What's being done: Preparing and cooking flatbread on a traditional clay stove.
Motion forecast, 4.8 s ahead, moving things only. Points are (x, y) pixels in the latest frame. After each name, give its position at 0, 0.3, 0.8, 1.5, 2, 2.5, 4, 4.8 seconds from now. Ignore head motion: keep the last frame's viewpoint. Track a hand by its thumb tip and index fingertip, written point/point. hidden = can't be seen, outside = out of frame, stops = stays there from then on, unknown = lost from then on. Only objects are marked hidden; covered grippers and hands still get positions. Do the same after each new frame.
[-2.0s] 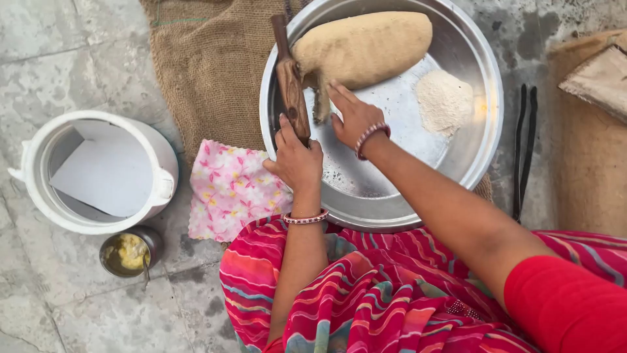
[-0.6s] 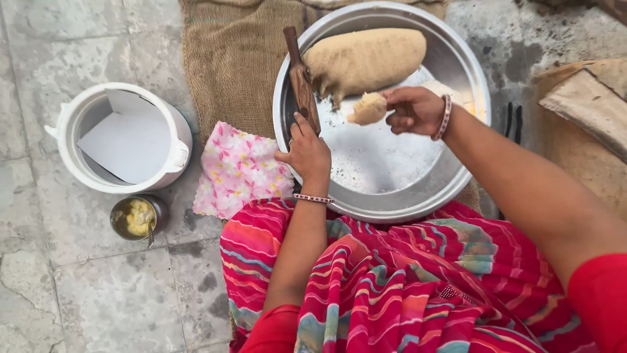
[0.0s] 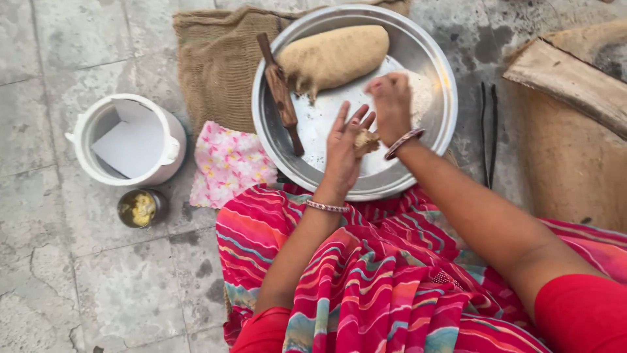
small piece of dough: (365, 143) hidden hidden hidden hidden hidden hidden (354, 125)
left hand: (355, 119)/(348, 100) (321, 127)/(350, 116) (319, 137)/(348, 119) (339, 130)/(378, 120) (320, 111)/(314, 91) (343, 103)/(358, 87) (316, 133)/(350, 117) (348, 163)/(335, 146)
right hand: (376, 83)/(372, 96) (339, 134)/(342, 112) (339, 137)/(345, 115) (371, 112)/(378, 80) (356, 131)/(358, 117) (359, 114)/(358, 91) (339, 134)/(346, 102) (356, 151)/(353, 127)

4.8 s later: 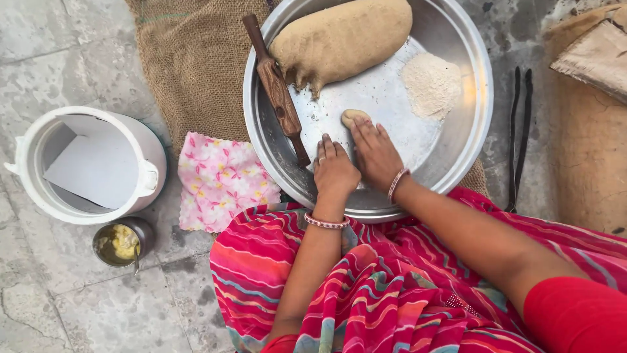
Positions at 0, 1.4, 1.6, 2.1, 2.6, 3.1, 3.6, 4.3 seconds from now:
small piece of dough: (355, 120) (351, 133) (338, 116) (349, 101) (347, 119) (345, 137) (372, 145) (353, 147)
left hand: (349, 162)/(332, 141) (309, 140)/(266, 111) (307, 143)/(271, 110) (339, 129)/(324, 112) (338, 123)/(355, 113) (329, 120)/(356, 110) (302, 115)/(318, 99) (317, 119)/(332, 99)
right hand: (358, 150)/(354, 122) (358, 156)/(351, 132) (337, 129)/(338, 102) (351, 114)/(355, 96) (350, 102)/(353, 94) (345, 115)/(351, 113) (367, 93)/(362, 93) (354, 102)/(346, 99)

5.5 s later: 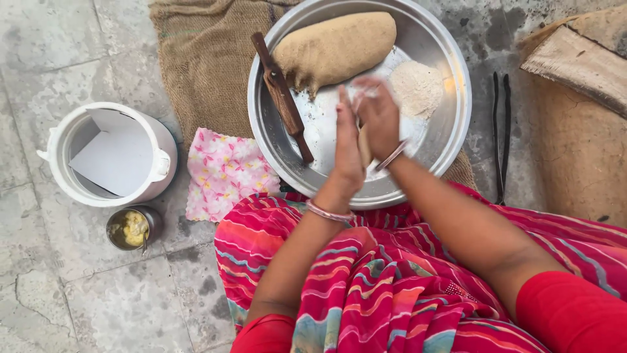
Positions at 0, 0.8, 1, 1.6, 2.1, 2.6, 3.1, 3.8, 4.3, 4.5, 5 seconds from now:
small piece of dough: (364, 146) (359, 124) (355, 125) (373, 127) (384, 117) (360, 140) (374, 130) (353, 125) (341, 132) (328, 120) (323, 127)
left hand: (337, 109)/(343, 89) (322, 101)/(362, 94) (316, 90)/(342, 74) (350, 114)/(322, 48) (312, 84)/(349, 40) (315, 105)/(301, 65) (317, 110)/(318, 75) (296, 118)/(305, 90) (320, 121)/(332, 120) (309, 119)/(317, 103) (347, 135)/(335, 118)
right hand: (372, 89)/(357, 87) (368, 91)/(368, 67) (379, 94)/(335, 105) (422, 80)/(384, 43) (447, 66)/(410, 22) (393, 125)/(380, 62) (392, 122)/(409, 46) (380, 94)/(378, 46) (368, 80)/(363, 76) (352, 110)/(339, 114) (339, 128)/(338, 123)

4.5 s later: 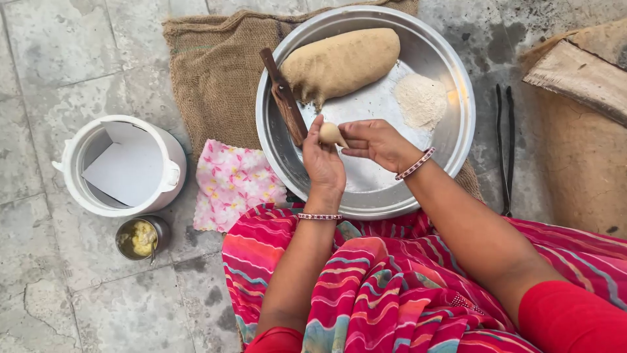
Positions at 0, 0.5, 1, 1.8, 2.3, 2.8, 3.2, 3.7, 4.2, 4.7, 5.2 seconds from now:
wooden rolling pin: (290, 113) (290, 113) (290, 113) (290, 113) (290, 113) (290, 113) (290, 113) (290, 113) (290, 113) (290, 113) (301, 100)
small piece of dough: (330, 133) (325, 140) (320, 146) (343, 151) (381, 159) (394, 163) (385, 164) (374, 167) (364, 157) (393, 134) (419, 114)
left hand: (312, 133)/(319, 117) (350, 148)/(337, 131) (304, 135)/(318, 126) (313, 124)/(347, 107) (344, 111)/(364, 90) (345, 117)/(363, 89) (353, 128)/(368, 105) (331, 132)/(369, 111) (330, 137)/(333, 131) (406, 174)/(399, 151) (324, 130)/(293, 106)
right hand: (353, 123)/(341, 127) (341, 142)/(340, 137) (330, 113)/(337, 103) (324, 128)/(319, 77) (389, 140)/(382, 82) (412, 136)/(412, 87) (398, 132)/(390, 85) (374, 127)/(366, 90) (363, 171)/(354, 148) (419, 126)/(422, 104) (429, 116)/(418, 105)

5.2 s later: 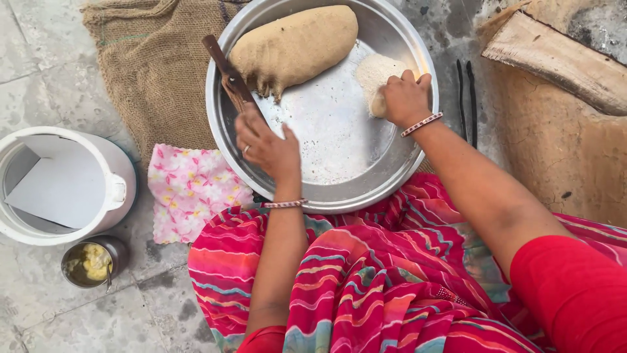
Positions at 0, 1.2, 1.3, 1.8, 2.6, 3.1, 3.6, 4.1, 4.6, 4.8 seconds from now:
wooden rolling pin: (246, 106) (288, 109) (286, 118) (300, 148) (289, 157) (290, 143) (294, 138) (300, 136) (318, 139) (318, 145)
small piece of dough: (379, 103) (377, 87) (375, 84) (319, 131) (325, 131) (326, 138) (327, 145) stops
left hand: (283, 128)/(246, 105) (307, 149)/(289, 129) (308, 160)/(291, 139) (326, 175)/(313, 161) (317, 178)/(302, 166) (312, 175)/(292, 155) (311, 167)/(293, 150) (296, 170)/(282, 145) (294, 159)/(300, 135) (283, 158)/(282, 141)
right hand: (389, 104)/(378, 94) (381, 96)/(379, 86) (372, 97)/(377, 80) (323, 148)/(327, 122) (330, 145)/(328, 128) (320, 170)/(320, 136) (331, 149)/(330, 128) (327, 180)/(322, 146) (364, 130)/(351, 106) (370, 141)/(370, 126)

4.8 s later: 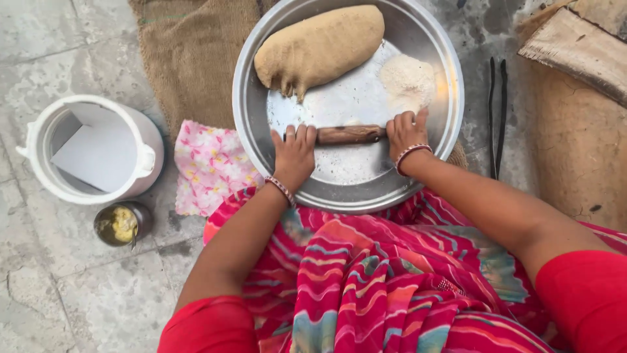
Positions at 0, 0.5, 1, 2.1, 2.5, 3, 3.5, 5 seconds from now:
wooden rolling pin: (346, 135) (342, 128) (344, 149) (346, 155) (354, 168) (348, 163) (344, 131) (332, 124)
left hand: (309, 146)/(310, 129) (300, 139)/(302, 120) (306, 162)/(300, 144) (315, 159)/(316, 155) (318, 167)/(322, 164) (314, 166)/(316, 162) (302, 137)/(305, 124) (285, 138)/(284, 119)
right hand: (398, 137)/(399, 122) (395, 127)/(395, 109) (391, 148)/(391, 130) (381, 138)/(379, 133) (365, 141)/(371, 129) (363, 160)/(364, 135) (392, 129)/(395, 114) (386, 125)/(385, 111)

